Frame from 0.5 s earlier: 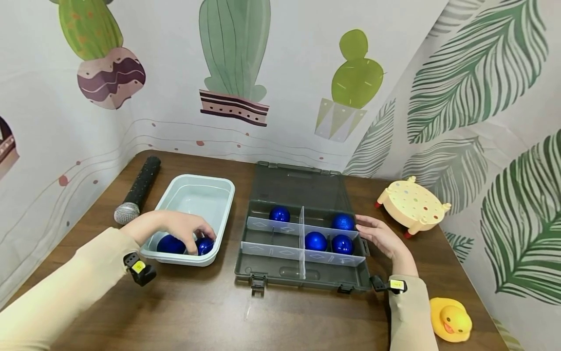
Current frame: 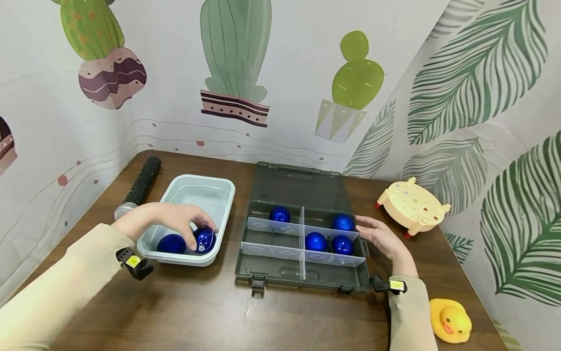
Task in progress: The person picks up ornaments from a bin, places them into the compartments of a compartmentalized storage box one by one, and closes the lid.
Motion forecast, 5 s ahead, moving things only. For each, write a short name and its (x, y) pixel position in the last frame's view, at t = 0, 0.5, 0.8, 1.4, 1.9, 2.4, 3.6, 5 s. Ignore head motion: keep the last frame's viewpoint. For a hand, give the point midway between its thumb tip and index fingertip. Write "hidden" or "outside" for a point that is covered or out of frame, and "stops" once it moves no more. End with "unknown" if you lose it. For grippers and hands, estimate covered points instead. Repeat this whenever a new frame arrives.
shiny blue ball ornament: (203, 239) (207, 223) (211, 217) (239, 209) (269, 220) (288, 224) (290, 234) (289, 240)
left hand: (206, 241) (210, 225) (214, 218) (243, 211) (274, 222) (294, 227) (297, 239) (293, 240)

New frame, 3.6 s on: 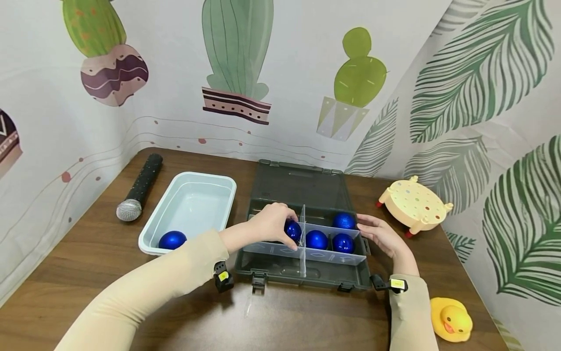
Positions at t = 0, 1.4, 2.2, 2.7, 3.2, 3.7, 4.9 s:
matte blue ball ornament: (173, 241) (173, 241) (173, 241) (173, 241) (171, 243) (174, 242) (198, 208)
left hand: (298, 237) (294, 238) (240, 213) (201, 224) (189, 245) (183, 252) (208, 212)

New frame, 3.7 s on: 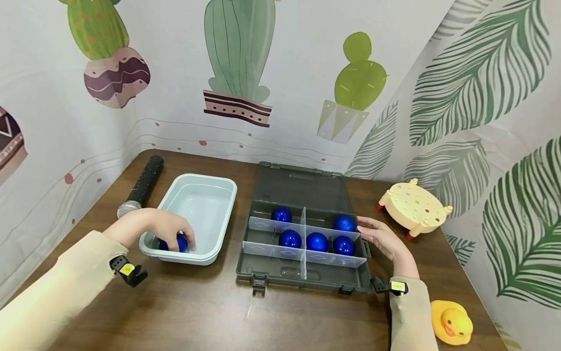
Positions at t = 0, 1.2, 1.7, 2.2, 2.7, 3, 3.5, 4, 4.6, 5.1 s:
matte blue ball ornament: (175, 243) (200, 209) (232, 205) (259, 217) (270, 224) (269, 226) (269, 230) stops
left hand: (184, 253) (209, 214) (243, 208) (271, 222) (282, 230) (281, 231) stops

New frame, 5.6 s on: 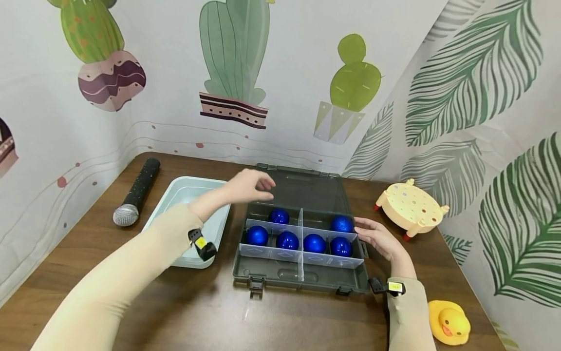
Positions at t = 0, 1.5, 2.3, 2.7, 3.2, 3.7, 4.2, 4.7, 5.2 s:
translucent gray storage box lid: (298, 188) (299, 190) (298, 187) (300, 180) (304, 172) (305, 173) (308, 178) (310, 186) (309, 205)
left hand: (274, 193) (255, 184) (254, 187) (253, 182) (253, 176) (253, 175) (252, 177) (251, 185) (248, 196)
right hand: (357, 224) (357, 225) (356, 225) (356, 224) (356, 224) (356, 224) (360, 220) stops

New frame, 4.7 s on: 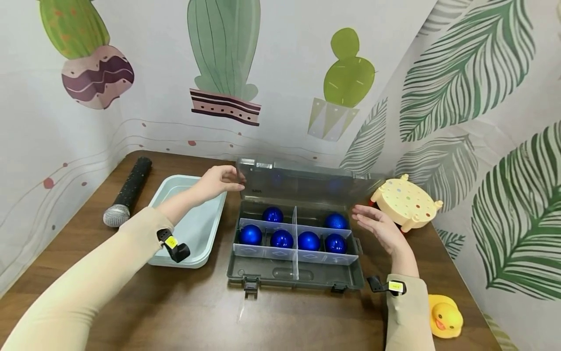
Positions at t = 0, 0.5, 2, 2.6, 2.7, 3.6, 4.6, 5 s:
translucent gray storage box lid: (304, 183) (304, 203) (299, 234) (297, 239) stops
left hand: (244, 184) (241, 195) (240, 216) (240, 219) (240, 219) (249, 252) (248, 279) (249, 281)
right hand: (358, 212) (357, 216) (360, 231) (360, 235) (361, 233) (298, 231) (260, 270) (260, 271)

